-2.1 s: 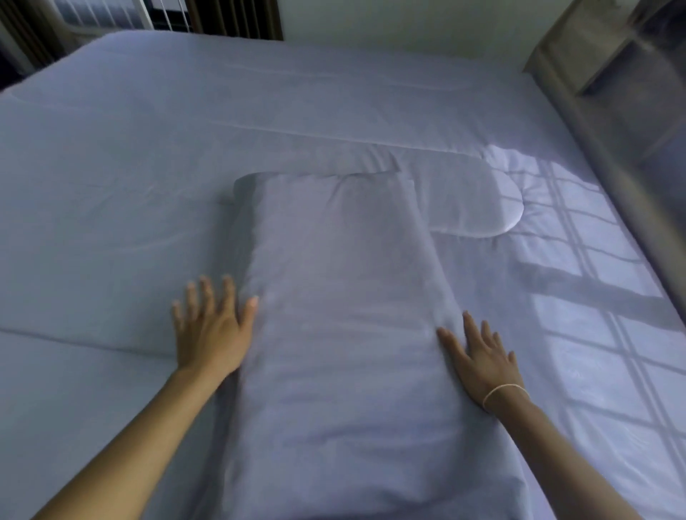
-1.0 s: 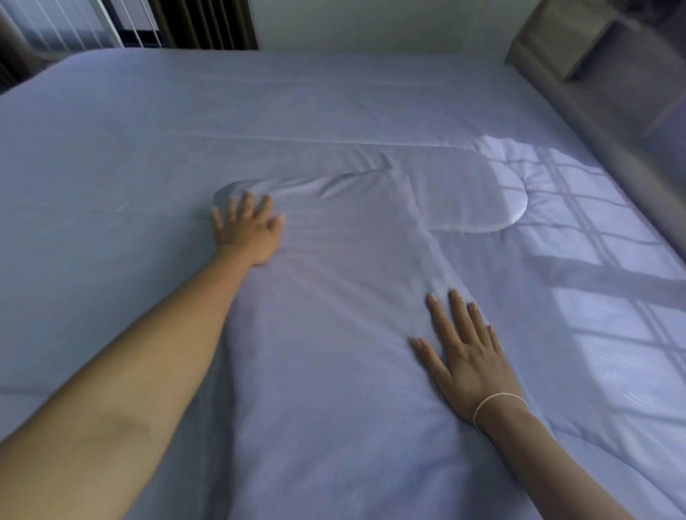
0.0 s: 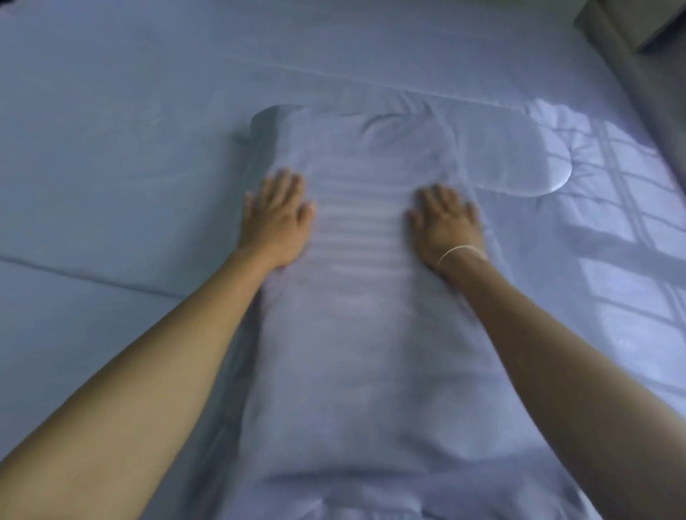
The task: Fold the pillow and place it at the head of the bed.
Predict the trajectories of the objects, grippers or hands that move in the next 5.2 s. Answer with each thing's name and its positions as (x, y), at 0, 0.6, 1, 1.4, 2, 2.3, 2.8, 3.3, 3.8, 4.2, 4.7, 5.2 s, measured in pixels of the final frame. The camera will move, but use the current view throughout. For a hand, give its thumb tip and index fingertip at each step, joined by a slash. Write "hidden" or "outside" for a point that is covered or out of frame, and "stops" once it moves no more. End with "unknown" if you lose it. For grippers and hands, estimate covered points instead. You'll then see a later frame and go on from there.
lavender pillow: (370, 295) (370, 295) (370, 295) (388, 318) (390, 376) (406, 391) outside outside outside outside stops
left hand: (305, 204)/(293, 177) (300, 389)/(290, 319) (272, 319)/(235, 296) (311, 324)/(291, 325) (311, 296)/(300, 320) (324, 292)/(319, 317) (658, 306)/(587, 334) outside outside outside outside outside
right hand: (409, 214)/(421, 190) (437, 365)/(446, 312) (516, 319)/(519, 325) (513, 335)/(521, 341) (497, 314)/(500, 319) (527, 319)/(545, 300) outside outside outside outside outside unknown

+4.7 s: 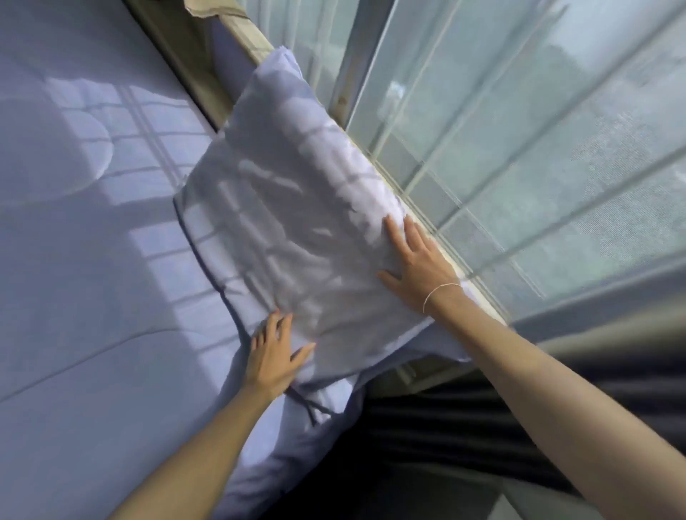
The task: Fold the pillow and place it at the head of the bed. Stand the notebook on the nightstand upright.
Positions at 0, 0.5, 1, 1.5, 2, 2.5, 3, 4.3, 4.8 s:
left hand: (313, 343)/(289, 321) (284, 391)/(293, 384) (301, 368)/(293, 369) (296, 343)/(283, 314) (312, 304)/(290, 277) (328, 257)/(307, 227) (312, 275)/(292, 242) outside/(517, 511) outside
right hand: (380, 273)/(391, 217) (466, 313)/(434, 260) (435, 295)/(446, 243) (400, 276)/(422, 234) (389, 261)/(397, 226) (354, 231)/(354, 186) (364, 241)/(367, 201) outside outside

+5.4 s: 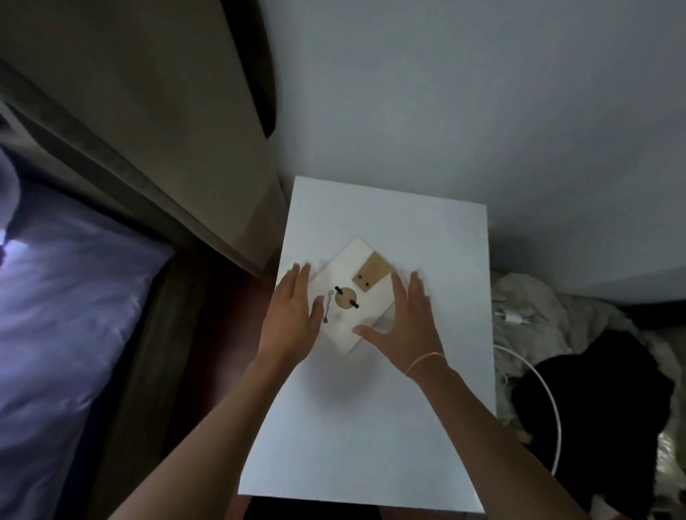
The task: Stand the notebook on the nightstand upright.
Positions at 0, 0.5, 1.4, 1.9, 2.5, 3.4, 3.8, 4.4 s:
white notebook with cartoon girl: (352, 294) (351, 295) (350, 267) (372, 260) (403, 263) (412, 266) (434, 272) (402, 273)
left hand: (319, 296)/(304, 263) (318, 293)/(303, 269) (341, 216)/(338, 217) (396, 197)/(375, 215) (411, 266)/(410, 221) (416, 276)/(424, 228) (423, 272)/(426, 228) (379, 235)/(406, 241)
right hand: (353, 326)/(397, 270) (342, 354)/(394, 300) (376, 289)/(381, 256) (366, 285)/(365, 259) (373, 286)/(380, 279) (383, 291)/(390, 275) (396, 313)/(408, 290) (390, 318)/(399, 308)

